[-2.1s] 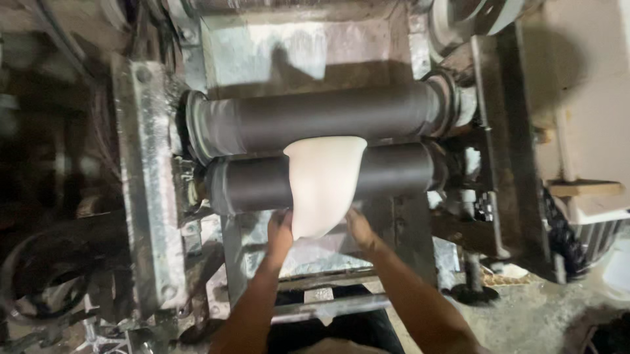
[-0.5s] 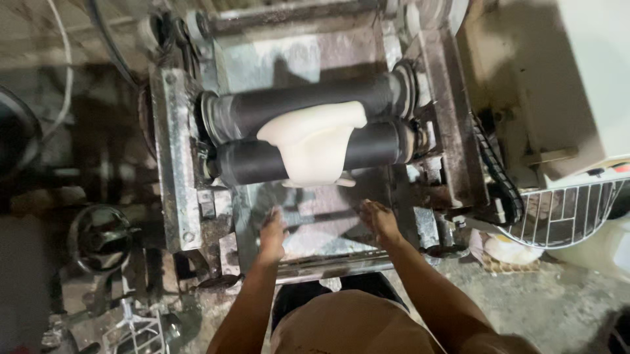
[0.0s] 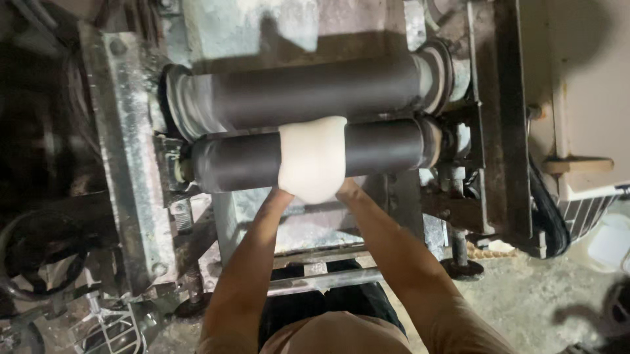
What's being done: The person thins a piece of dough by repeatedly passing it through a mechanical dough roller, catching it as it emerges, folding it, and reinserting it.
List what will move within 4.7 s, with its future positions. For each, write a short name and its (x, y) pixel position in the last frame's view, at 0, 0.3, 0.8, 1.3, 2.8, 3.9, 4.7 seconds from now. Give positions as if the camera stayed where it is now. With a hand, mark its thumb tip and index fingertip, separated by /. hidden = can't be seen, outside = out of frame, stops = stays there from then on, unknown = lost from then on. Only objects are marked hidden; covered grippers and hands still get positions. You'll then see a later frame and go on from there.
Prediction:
white piece of dough: (312, 159) (324, 171) (323, 161) (327, 155) (307, 160) (313, 153) (315, 164)
left hand: (303, 162)/(311, 154) (323, 173)/(331, 160) (312, 190)/(311, 180) (291, 143)/(291, 134) (302, 197)/(291, 181) (296, 161)/(297, 154) (300, 207)/(309, 217)
right hand: (332, 159)/(322, 160) (331, 164)/(318, 164) (344, 185)/(326, 187) (358, 153)/(348, 150) (331, 193)/(329, 182) (327, 163)/(325, 143) (346, 194)/(330, 195)

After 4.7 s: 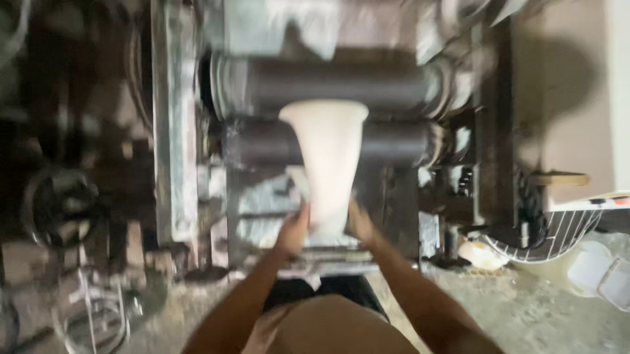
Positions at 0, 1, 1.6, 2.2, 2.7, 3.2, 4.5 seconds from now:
white piece of dough: (328, 162) (340, 180) (337, 147) (341, 127) (336, 154) (332, 159) (337, 128)
left hand: (309, 201)/(316, 212) (323, 191)/(310, 190) (327, 198)/(319, 171) (326, 153)/(304, 150) (278, 188)/(284, 187) (313, 160)/(316, 154) (313, 165)/(320, 171)
right hand: (354, 194)/(338, 194) (364, 197)/(362, 188) (344, 195)/(346, 173) (364, 157)/(370, 153) (386, 190)/(378, 183) (349, 156)/(343, 149) (341, 169)/(337, 162)

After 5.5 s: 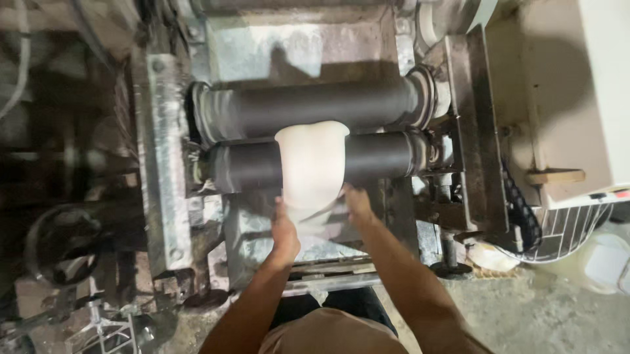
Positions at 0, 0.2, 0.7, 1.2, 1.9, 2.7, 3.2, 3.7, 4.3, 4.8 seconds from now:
white piece of dough: (313, 172) (322, 194) (332, 170) (324, 184) (315, 165) (316, 173) (336, 168) (319, 192) (327, 142) (325, 196)
left hand: (279, 203)/(286, 200) (289, 173)/(290, 175) (298, 192)/(300, 198) (293, 224)/(267, 200) (302, 183)/(296, 174) (285, 188)/(291, 177) (326, 186)/(326, 184) (304, 233)/(314, 255) (290, 157)/(287, 145) (302, 195)/(277, 175)
right hand: (342, 187)/(337, 190) (344, 173)/(339, 174) (351, 190)/(346, 184) (372, 230)/(384, 197) (334, 183)/(336, 177) (346, 173)/(333, 169) (321, 171)/(314, 171) (355, 264)/(341, 223) (349, 157)/(333, 157) (355, 198)/(362, 179)

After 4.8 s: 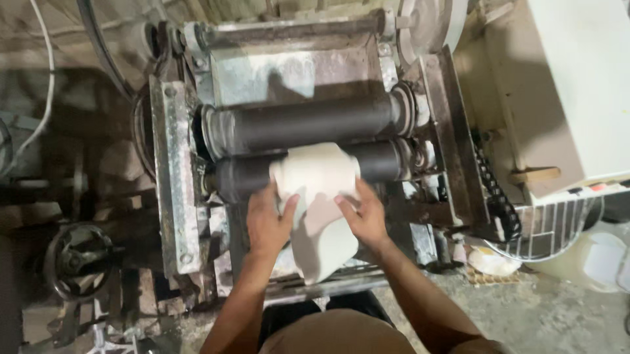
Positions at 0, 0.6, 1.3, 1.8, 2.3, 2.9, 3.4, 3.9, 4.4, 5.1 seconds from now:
white piece of dough: (317, 202) (309, 171) (312, 169) (307, 186) (322, 184) (322, 179) (321, 187) (320, 197) (307, 171) (313, 170)
left hand: (296, 200)/(274, 184) (309, 210)/(302, 197) (274, 235)/(271, 229) (287, 191)/(292, 184) (298, 192)/(293, 193) (297, 217)/(301, 218) (297, 188)/(297, 184) (292, 206)/(289, 205) (303, 218)/(287, 192) (290, 206)/(275, 189)
right hand: (343, 202)/(349, 186) (327, 211)/(323, 196) (363, 222)/(360, 221) (333, 179)/(324, 176) (316, 187)/(312, 185) (331, 212)/(327, 212) (335, 181)/(329, 180) (353, 200)/(335, 197) (326, 212)/(325, 182) (358, 187)/(356, 174)

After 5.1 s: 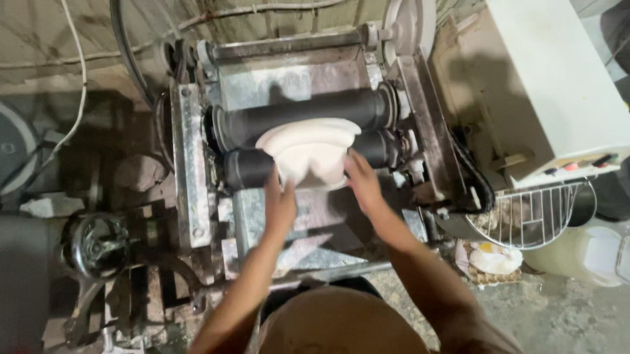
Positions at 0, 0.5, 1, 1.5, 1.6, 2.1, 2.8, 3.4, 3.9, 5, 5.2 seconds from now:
white piece of dough: (310, 150) (312, 178) (318, 173) (317, 178) (313, 169) (315, 190) (311, 179) (307, 151) (304, 139) (311, 168) (322, 170)
left hand: (289, 182)/(276, 169) (274, 199)/(277, 193) (305, 175)/(303, 174) (301, 180)/(298, 180) (300, 182)/(298, 182) (297, 209)/(302, 206) (292, 194)/(293, 195) (306, 191)/(296, 171) (291, 143)/(270, 145) (308, 175)/(307, 172) (316, 181)/(309, 177)
right hand: (351, 164)/(350, 155) (348, 179)/(336, 179) (318, 167)/(310, 170) (313, 174)/(308, 178) (314, 176)/(309, 181) (338, 198)/(322, 204) (333, 186)/(321, 190) (327, 191)/(325, 169) (335, 142)/(335, 150) (326, 171)/(320, 173) (324, 170)/(317, 173)

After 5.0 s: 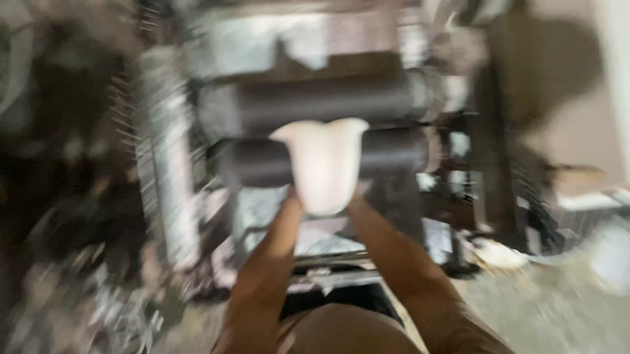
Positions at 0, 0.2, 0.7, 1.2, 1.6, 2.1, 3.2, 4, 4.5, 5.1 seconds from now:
white piece of dough: (324, 163) (337, 165) (328, 161) (335, 175) (332, 171) (337, 153) (326, 152) (335, 167) (330, 161) (337, 171)
left hand: (321, 173)/(319, 166) (328, 178)/(321, 171) (314, 189)/(311, 186) (306, 172)/(312, 170) (302, 193)/(311, 198) (307, 219)/(286, 194) (270, 216)/(276, 215) (329, 163)/(324, 156) (310, 174)/(314, 172) (305, 166)/(299, 158)
right hand: (342, 168)/(334, 167) (340, 166)/(330, 166) (346, 191)/(337, 192) (365, 175)/(355, 175) (366, 190)/(350, 184) (377, 213)/(388, 189) (383, 197)/(376, 192) (329, 154)/(322, 156) (340, 168)/(335, 170) (369, 155)/(354, 158)

